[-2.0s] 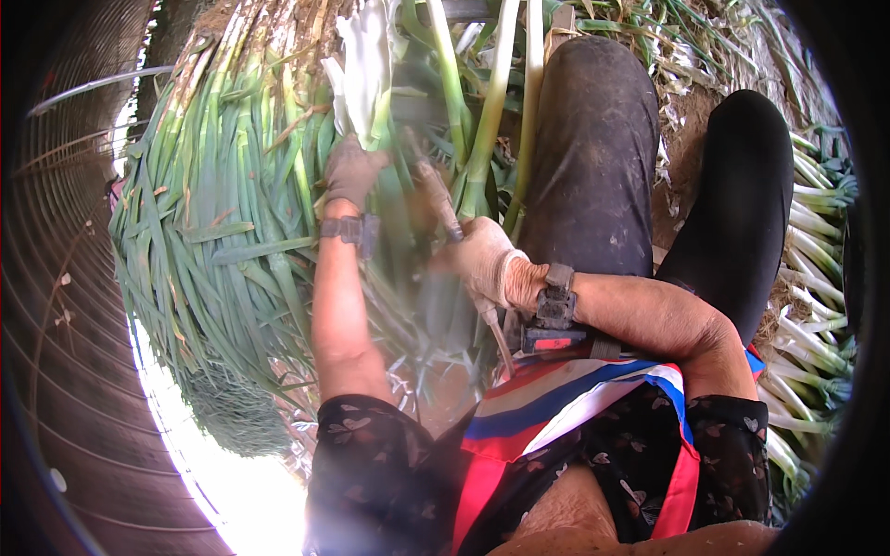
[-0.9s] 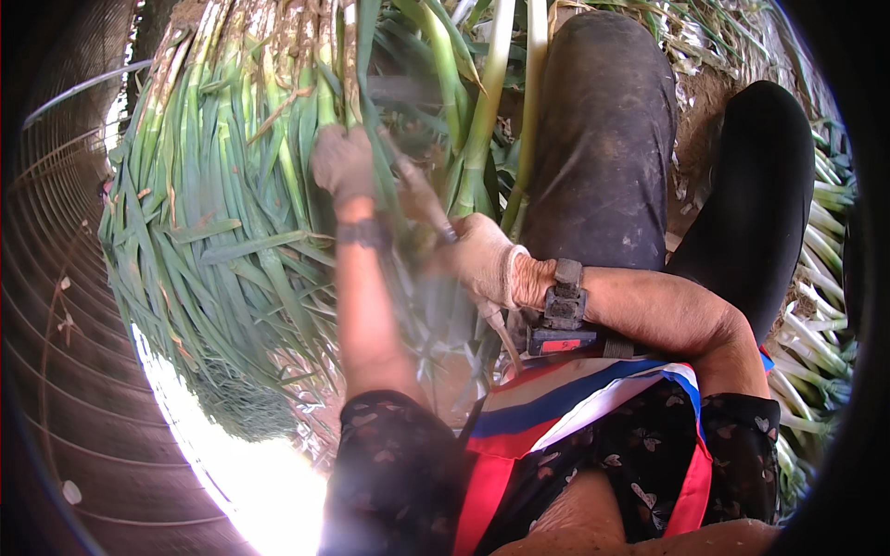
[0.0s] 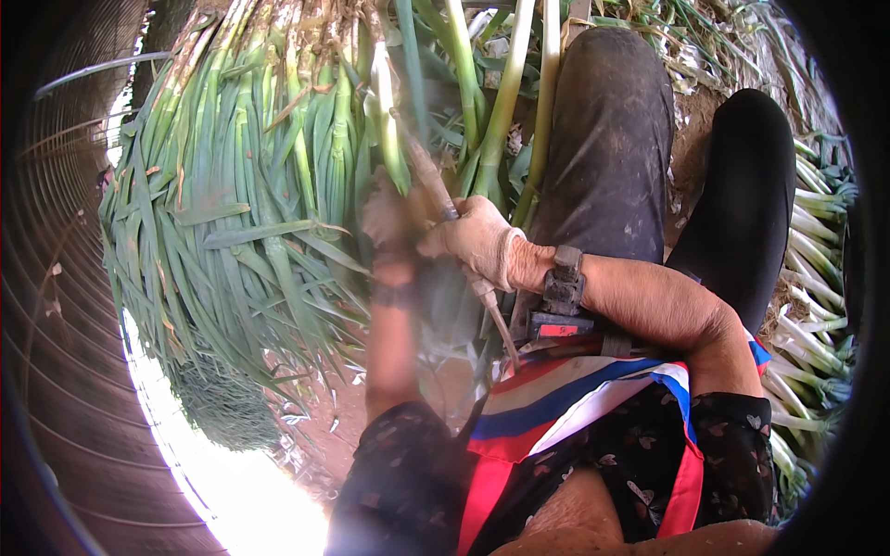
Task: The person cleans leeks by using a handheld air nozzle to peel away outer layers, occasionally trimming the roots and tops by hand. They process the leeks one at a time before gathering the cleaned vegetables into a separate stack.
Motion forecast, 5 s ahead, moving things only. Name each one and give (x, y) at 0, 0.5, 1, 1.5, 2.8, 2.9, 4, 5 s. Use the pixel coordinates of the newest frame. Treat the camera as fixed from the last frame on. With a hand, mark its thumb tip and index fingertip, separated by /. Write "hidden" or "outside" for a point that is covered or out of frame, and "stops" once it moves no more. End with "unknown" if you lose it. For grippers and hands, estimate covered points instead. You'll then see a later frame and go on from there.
handheld air nozzle: (431, 181) (412, 147) (408, 165) (452, 135) (424, 202) (423, 208) (418, 177) (390, 149)
thick leek: (392, 156) (396, 164) (381, 193) (423, 166) (486, 120) stops
thick leek: hidden hidden hidden hidden (371, 111) (375, 111) (384, 170) (376, 167)
left hand: (415, 180)/(381, 167) (432, 242)/(402, 223) (415, 257)/(413, 236) (444, 264)/(446, 241) (385, 148)/(366, 131) (385, 146)/(365, 128) (409, 232)/(406, 218) (409, 260)/(412, 240)
right hand: (426, 235)/(437, 234) (399, 191)/(411, 201) (402, 223)/(414, 222) (434, 211)/(449, 201) (429, 261)/(440, 245) (429, 266)/(439, 249) (407, 224)/(423, 225) (404, 219)/(403, 211)

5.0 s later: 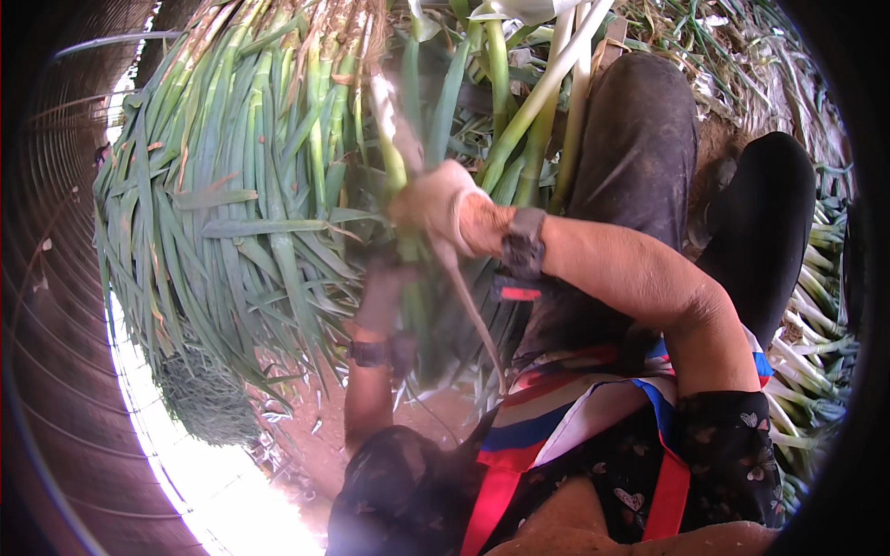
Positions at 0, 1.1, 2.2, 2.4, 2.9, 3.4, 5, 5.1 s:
handheld air nozzle: (410, 150) (456, 197) (542, 119) (531, 94) (565, 83) (622, 116) hidden hidden
thick leek: (394, 167) (402, 141) (452, 130) (454, 104) hidden hidden hidden hidden
bunch of peeled leeks: (535, 139) (535, 139) (535, 139) (501, 115) (510, 98) (535, 95) (629, 200) (631, 201)
left hand: (421, 265)/(425, 245) (415, 193)/(429, 173) (466, 165)/(456, 147) (461, 136)/(454, 125) (501, 118)/(491, 110) (518, 126)/(503, 108) (607, 297)/(578, 224) (609, 299)/(582, 223)
right hand: (419, 223)/(418, 214) (449, 263)/(461, 253) (509, 162)/(518, 176) (495, 133)/(499, 142) (517, 115)/(527, 127) (596, 184)/(592, 189) (746, 83)/(741, 68) unknown

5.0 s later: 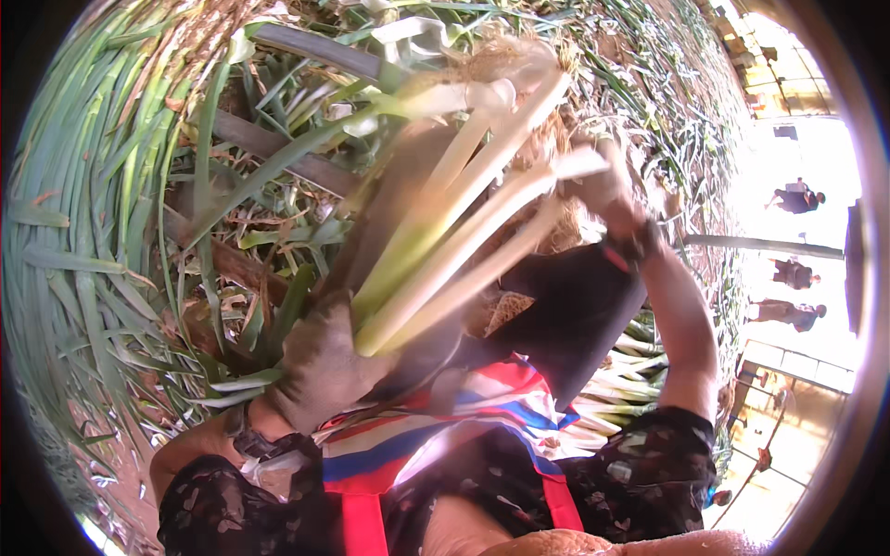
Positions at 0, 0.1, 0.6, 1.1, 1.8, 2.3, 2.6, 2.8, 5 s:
bunch of peeled leeks: (417, 264) (419, 265) (428, 263) (425, 279) (424, 273) (433, 277) (433, 272) (429, 277) (686, 431)
left hand: (393, 355)/(362, 286) (394, 357)/(366, 286) (391, 352)/(356, 296) (379, 355)/(347, 294) (380, 356)/(349, 284) (383, 363)/(344, 300) (383, 349)/(353, 284) (381, 355)/(353, 296) (718, 441)/(737, 434)
right hand: (566, 161)/(565, 148) (617, 92)/(626, 100) (564, 136)/(562, 137) (524, 122)/(528, 111) (572, 131)/(562, 107) (617, 70)/(620, 58) (560, 164)/(547, 116) (565, 94)/(562, 74) (631, 429)/(639, 433)

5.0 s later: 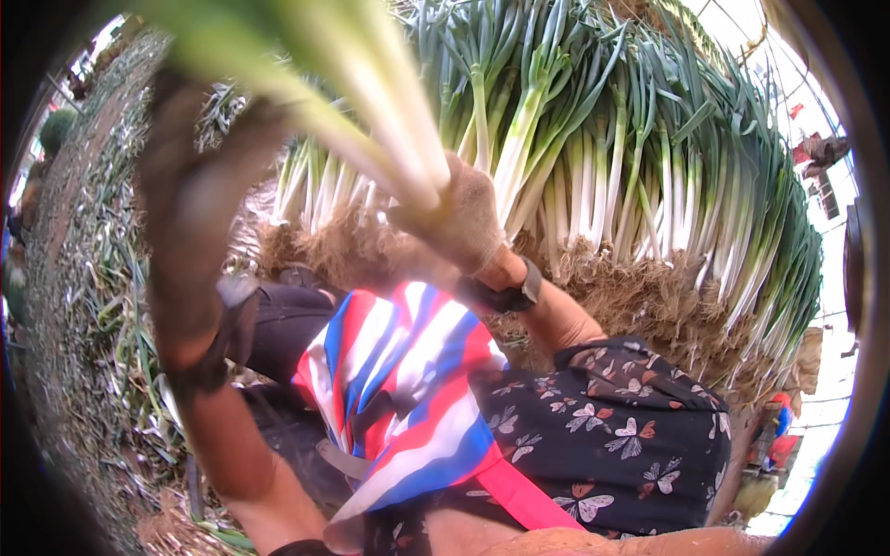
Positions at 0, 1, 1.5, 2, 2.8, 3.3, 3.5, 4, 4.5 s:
left hand: (250, 157)/(246, 96) (243, 552)/outside unknown
right hand: (383, 202)/(401, 172) (472, 142)/(465, 139) (298, 134)/(296, 127) unknown

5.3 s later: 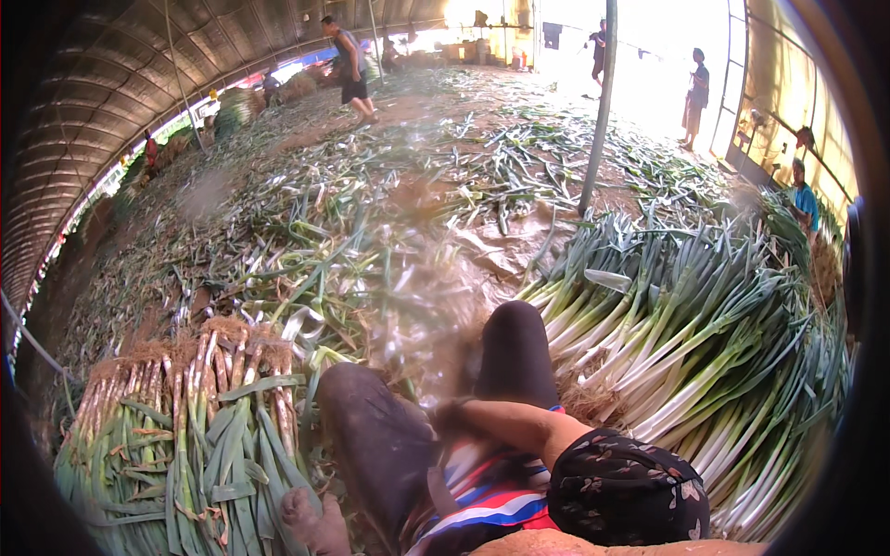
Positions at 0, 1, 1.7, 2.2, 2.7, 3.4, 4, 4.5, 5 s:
handheld air nozzle: hidden (303, 465) (300, 477) (304, 482) (308, 498) (296, 506) (296, 504) (285, 497) (289, 495)
thin leek: hidden hidden (191, 422) (224, 435) (245, 448) (239, 440) (235, 461) (251, 507) (271, 532)
left hand: (329, 498)/(302, 496) (351, 498)/(347, 491) (192, 436)/(189, 446) (229, 456)/(217, 451) (247, 482)/(245, 483) (245, 459)/(218, 447) (253, 488)/(235, 479) (303, 550)/(270, 539) outside
right hand: (434, 425)/(436, 419) (303, 503)/(301, 495) (313, 516)/(307, 505) (317, 518)/(314, 503) (322, 523)/(323, 516) (319, 532)/(318, 526) (316, 532)/(317, 522) (308, 531)/(311, 521) (308, 530)/(312, 520)

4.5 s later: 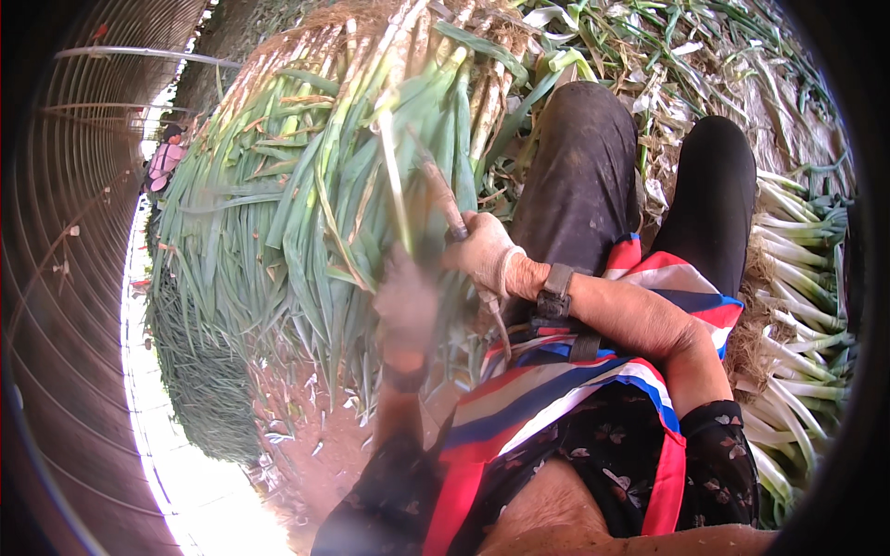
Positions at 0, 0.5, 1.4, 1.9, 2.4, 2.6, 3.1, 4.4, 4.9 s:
handheld air nozzle: (444, 195) (450, 194) (465, 186) (465, 186) (465, 186) (465, 186) (465, 186) (499, 205) (505, 168)
thin leek: (396, 195) (399, 234) (430, 236) (715, 196) (636, 502) (556, 487) hidden hidden hidden
left hand: (421, 265)/(394, 239) (415, 316)/(417, 299) (419, 344)/(425, 326) (556, 246)/(547, 191) (578, 118)/(560, 70) (581, 138)/(566, 94) (514, 231)/(454, 194) (476, 242)/(468, 213) (530, 284)/(519, 287)
right hand: (441, 256)/(452, 243) (442, 253)/(456, 241) outside (667, 196)/(661, 186) (603, 510)/(601, 511) (526, 485)/(521, 493) (649, 446)/(641, 457) (473, 251)/(469, 232) (474, 175)/(470, 180)

